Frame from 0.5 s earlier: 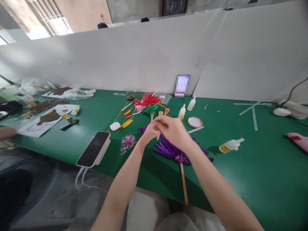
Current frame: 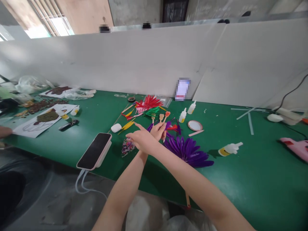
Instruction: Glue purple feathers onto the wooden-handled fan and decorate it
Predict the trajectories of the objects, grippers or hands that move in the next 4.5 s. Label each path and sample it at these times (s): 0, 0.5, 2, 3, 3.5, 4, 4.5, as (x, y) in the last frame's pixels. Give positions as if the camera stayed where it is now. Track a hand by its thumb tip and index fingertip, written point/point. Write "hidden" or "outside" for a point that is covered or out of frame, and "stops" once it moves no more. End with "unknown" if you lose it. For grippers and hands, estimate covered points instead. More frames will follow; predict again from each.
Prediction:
single purple feather: hidden hidden (169, 125) (174, 125) (178, 132) (178, 136) (178, 136)
right hand: (128, 141)/(126, 144) (138, 137)/(135, 137) (126, 139)/(124, 130) (182, 111)/(179, 106) (187, 131)/(187, 127) (188, 134)/(188, 129) (192, 132)/(189, 128)

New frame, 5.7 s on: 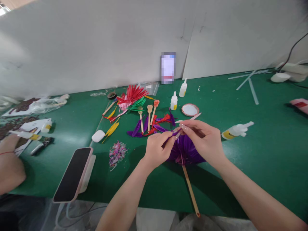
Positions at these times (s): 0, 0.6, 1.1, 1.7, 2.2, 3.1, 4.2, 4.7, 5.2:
single purple feather: (170, 137) (170, 137) (170, 137) (169, 137) (170, 138) (172, 137) (170, 135) (171, 135) (176, 130)
right hand: (183, 127)/(180, 124) (182, 127)/(180, 124) (180, 131)/(181, 126) (181, 133)/(179, 135) (180, 136)/(180, 134) (181, 135)/(180, 134) (180, 132)/(177, 131) (179, 129)/(181, 133) (184, 126)/(181, 127)

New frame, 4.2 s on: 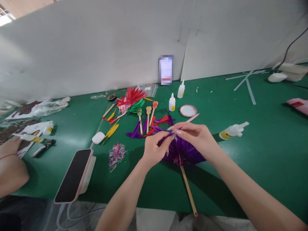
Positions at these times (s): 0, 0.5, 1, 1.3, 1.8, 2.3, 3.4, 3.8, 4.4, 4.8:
single purple feather: (167, 136) (168, 136) (173, 131) (173, 133) (180, 136) (185, 143) (224, 161) (236, 157) (233, 147) (228, 148)
left hand: (173, 137)/(173, 140) (172, 137)/(171, 140) (173, 135)/(177, 137) (171, 133)/(175, 138) (177, 140)/(180, 146) (182, 151)/(185, 147) (218, 176)/(223, 182) (222, 171)/(227, 162) (222, 160)/(223, 151) (220, 160)/(220, 160)
right hand: (176, 133)/(174, 132) (176, 130)/(178, 134) (180, 127)/(178, 128) (196, 117)/(193, 129) (191, 135)/(187, 136) (195, 136)/(190, 143) (267, 178)/(247, 163) (270, 164)/(249, 154) (259, 153)/(242, 144) (259, 152)/(243, 147)

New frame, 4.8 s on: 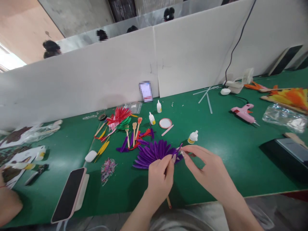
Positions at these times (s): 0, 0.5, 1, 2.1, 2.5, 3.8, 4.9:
single purple feather: (176, 153) (175, 157) (181, 163) (175, 151) (179, 148) (181, 148) (172, 151)
left hand: (173, 161)/(176, 161) (172, 157)/(177, 166) (179, 159)/(181, 170) (166, 145)/(168, 152) (190, 163)/(188, 163) (175, 157)/(177, 164) (178, 160)/(180, 166)
right hand: (186, 153)/(181, 151) (193, 156)/(190, 154) (200, 154)/(198, 144) (190, 160)/(190, 172) (192, 159)/(194, 171) (195, 162)/(195, 173) (188, 165)/(186, 175)

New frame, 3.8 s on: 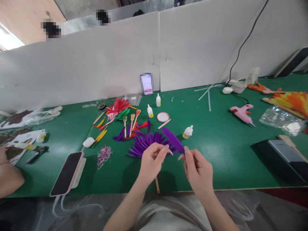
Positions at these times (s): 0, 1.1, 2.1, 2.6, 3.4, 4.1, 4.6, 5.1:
single purple feather: (173, 139) (164, 141) (163, 141) (165, 142) (162, 144) (171, 142) (167, 141) (165, 141)
left hand: (165, 147)/(168, 153) (168, 150)/(169, 156) (168, 150)/(167, 158) (165, 151)/(167, 160) (166, 155)/(169, 156) (134, 146)/(136, 143) (164, 155)/(170, 156) (171, 156)/(171, 156)
right hand: (184, 152)/(183, 163) (178, 155)/(175, 164) (175, 155)/(175, 164) (176, 155)/(175, 165) (177, 152)/(176, 166) (184, 151)/(181, 166) (179, 152)/(177, 164) (174, 155)/(176, 166)

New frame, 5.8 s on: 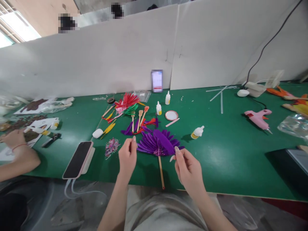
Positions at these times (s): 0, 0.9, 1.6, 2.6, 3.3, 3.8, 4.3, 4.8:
single purple feather: (166, 142) (143, 145) (152, 141) (146, 138) (145, 138) (149, 139) (147, 140) (147, 143)
left hand: (134, 141)/(135, 147) (144, 152)/(147, 152) (130, 149)/(132, 148) (144, 149)/(146, 144) (151, 150)/(151, 151) (143, 146)/(146, 142) (149, 149)/(151, 150) (149, 151)/(150, 153)
right hand: (175, 152)/(175, 163) (150, 149)/(152, 158) (159, 146)/(160, 156) (154, 147)/(156, 155) (155, 149)/(157, 157) (157, 149)/(158, 157) (157, 150)/(158, 157) (159, 150)/(159, 158)

